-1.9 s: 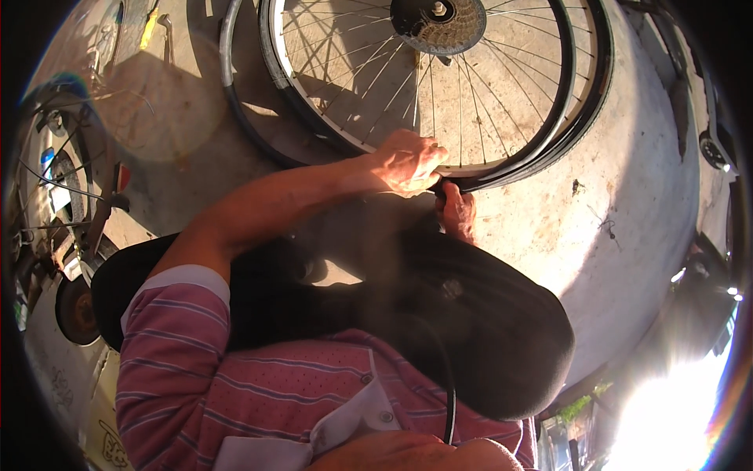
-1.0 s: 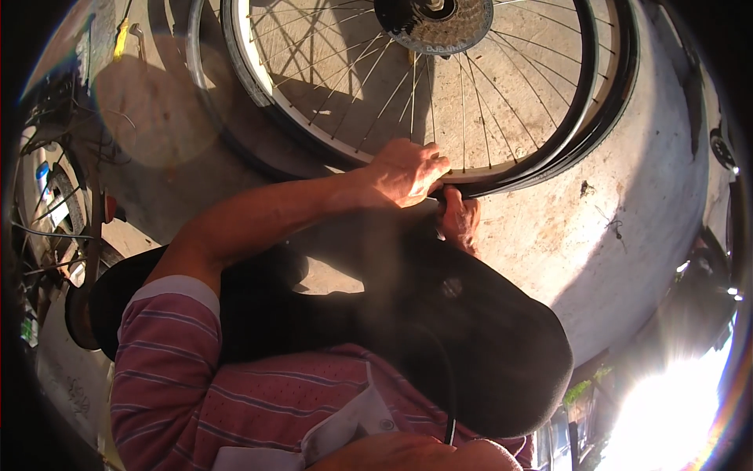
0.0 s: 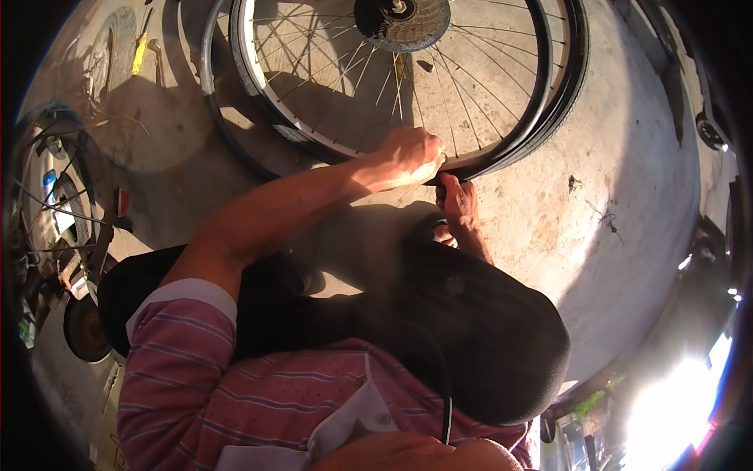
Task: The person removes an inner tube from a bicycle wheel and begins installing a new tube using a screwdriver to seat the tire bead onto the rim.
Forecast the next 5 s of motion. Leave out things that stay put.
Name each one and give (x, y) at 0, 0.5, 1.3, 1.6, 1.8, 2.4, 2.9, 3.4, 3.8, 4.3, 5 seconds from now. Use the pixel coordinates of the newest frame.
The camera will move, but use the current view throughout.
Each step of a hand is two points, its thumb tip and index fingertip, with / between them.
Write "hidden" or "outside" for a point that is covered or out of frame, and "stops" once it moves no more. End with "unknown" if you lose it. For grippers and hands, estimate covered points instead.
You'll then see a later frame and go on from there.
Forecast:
spoked bicycle wheel with black tire: (402, 16) (399, 13) (394, 14) (395, 12) (389, 9) (393, 8) (389, 9) (397, 8) (407, 13) (409, 16) (400, 11)
black rubber inner tube: (544, 71) (539, 73) (533, 78) (535, 78) (533, 75) (537, 75) (532, 76) (540, 45) (542, 29) (542, 26) outside
left hand: (439, 156)/(425, 157) (430, 158)/(421, 158) (424, 160)/(418, 156) (428, 158)/(425, 153) (430, 158)/(430, 155) (431, 157)/(430, 151) (444, 152)/(430, 146) (306, 194)/(303, 174) (216, 69)/(216, 58) (182, 64)/(183, 48) (342, 168)/(351, 133)
right hand: (445, 174)/(439, 195) (440, 173)/(435, 195) (433, 171)/(432, 191) (435, 171)/(432, 193) (437, 170)/(434, 194) (440, 166)/(436, 187) (436, 181)/(439, 191) (411, 188)/(405, 161) (426, 183)/(425, 159) (431, 186)/(429, 159) (424, 183)/(417, 159)

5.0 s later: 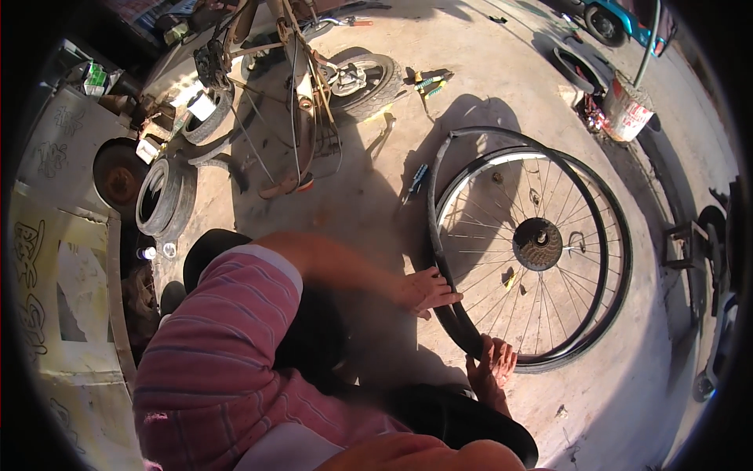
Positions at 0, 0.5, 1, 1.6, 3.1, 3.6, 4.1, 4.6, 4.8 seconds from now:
spoked bicycle wheel with black tire: (537, 244) (535, 244) (536, 250) (536, 254) (525, 257) stops
black rubber inner tube: (604, 259) (601, 254) (603, 272) (610, 291) (580, 338) stops
left hand: (432, 312)/(458, 296) (434, 309)/(437, 305) (430, 308)/(441, 301) (435, 326)/(451, 314) (429, 144)/(428, 133) (429, 320)/(439, 311) (424, 322)/(432, 314) (428, 329)/(440, 323) (427, 330)/(439, 324)
right hand: (473, 357)/(486, 337) (472, 357)/(480, 340) (462, 359)/(476, 354) (454, 350)/(466, 343) (478, 364)/(486, 358) (477, 367)/(487, 361) (471, 364)/(482, 356) (448, 351)/(459, 346) (447, 350)/(459, 343)

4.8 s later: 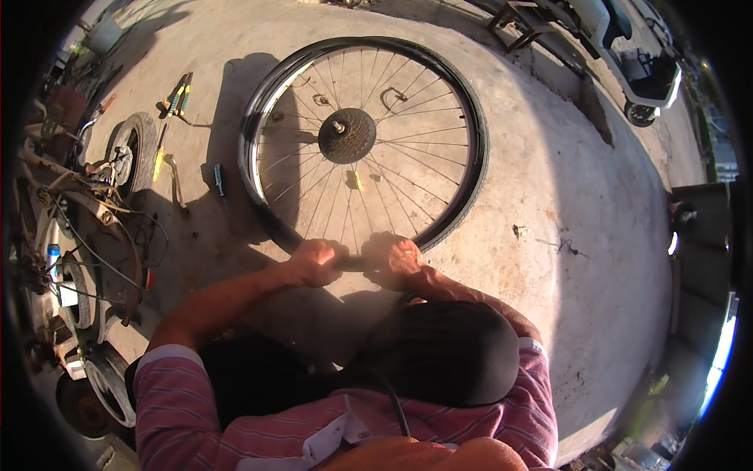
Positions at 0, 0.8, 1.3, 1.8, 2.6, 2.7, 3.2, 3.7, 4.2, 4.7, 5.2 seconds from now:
spoked bicycle wheel with black tire: (347, 135) (346, 139) (352, 138) (356, 137) (364, 138) (362, 137) (363, 136) (366, 135) (364, 137) stops
black rubber inner tube: (474, 151) (237, 158) (238, 171) (240, 174) (247, 172) (246, 170) (243, 169) (246, 166) (242, 164) (245, 165) (244, 177)
left hand: (338, 274)/(341, 259) (341, 269)/(339, 261) (345, 266)/(346, 259) (331, 267)/(328, 254) (342, 259)/(342, 251) (342, 257)/(340, 250) (326, 256)/(324, 248) (328, 263)/(329, 244) (329, 265)/(329, 251) (338, 263)/(335, 251) (340, 270)/(335, 257)
right hand: (367, 272)/(369, 257) (366, 276)/(371, 260) (356, 276)/(367, 259) (384, 270)/(389, 257) (361, 272)/(363, 260) (363, 269)/(363, 257) (368, 271)/(374, 259) (386, 272)/(390, 255) (359, 275)/(367, 257) (369, 272)/(372, 261) (369, 275)/(376, 262)

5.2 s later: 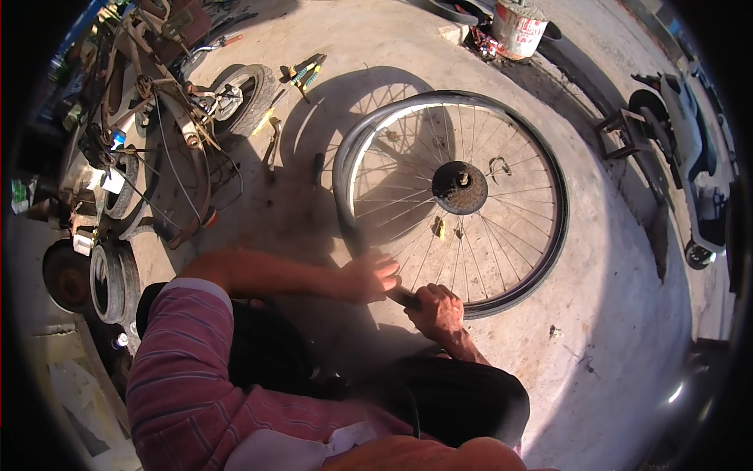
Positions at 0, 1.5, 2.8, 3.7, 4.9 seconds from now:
black rubber inner tube: (341, 171) (343, 170) (345, 187) (338, 192) (344, 189)
left hand: (386, 295)/(387, 282) (376, 291)/(387, 270) (387, 298)/(396, 291) (395, 301)/(395, 294) (376, 284)/(377, 280)
right hand: (409, 311)/(421, 304) (428, 316)/(439, 307) (403, 311)/(408, 299) (403, 311)/(413, 301) (421, 320)/(424, 309)

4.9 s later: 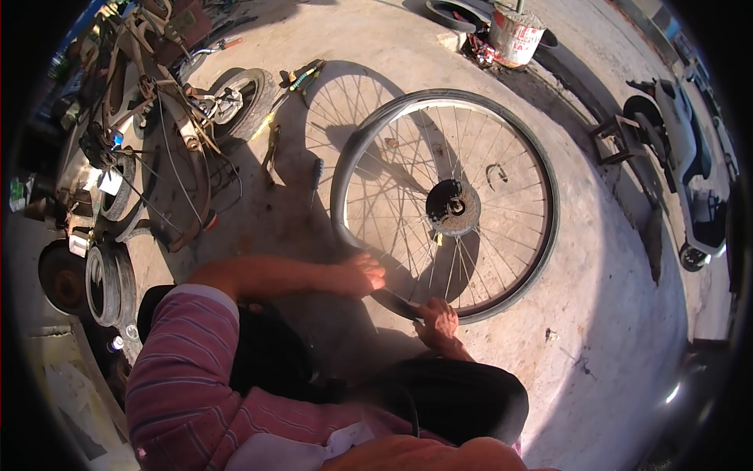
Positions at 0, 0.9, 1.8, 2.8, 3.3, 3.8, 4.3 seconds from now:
left hand: (371, 288)/(372, 284) (374, 303)/(377, 298) (393, 318)/(406, 303) (391, 309)/(389, 300) (383, 311)/(394, 303) (390, 315)/(388, 307) (387, 306)/(389, 301)
right hand: (415, 323)/(418, 312) (400, 316)/(399, 306) (423, 325)/(427, 314) (401, 319)/(398, 304) (423, 327)/(426, 314) (407, 320)/(406, 311) (396, 319)/(402, 308)

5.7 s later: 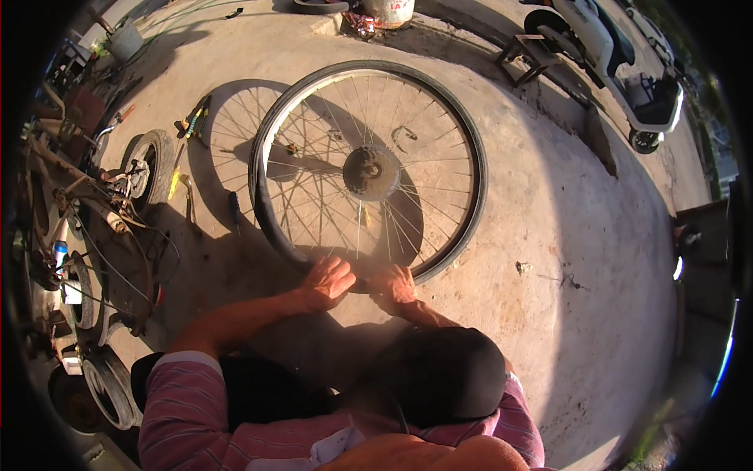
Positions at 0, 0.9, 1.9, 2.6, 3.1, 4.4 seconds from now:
left hand: (345, 290)/(345, 285) (325, 277)/(324, 274) (327, 279)/(328, 272) (324, 292)/(325, 274) (339, 298)/(341, 284) (335, 302)/(335, 289)
right hand: (373, 292)/(370, 285) (396, 292)/(395, 276) (362, 296)/(363, 284) (359, 297)/(361, 285) (361, 298)/(366, 283) (362, 302)/(365, 288)

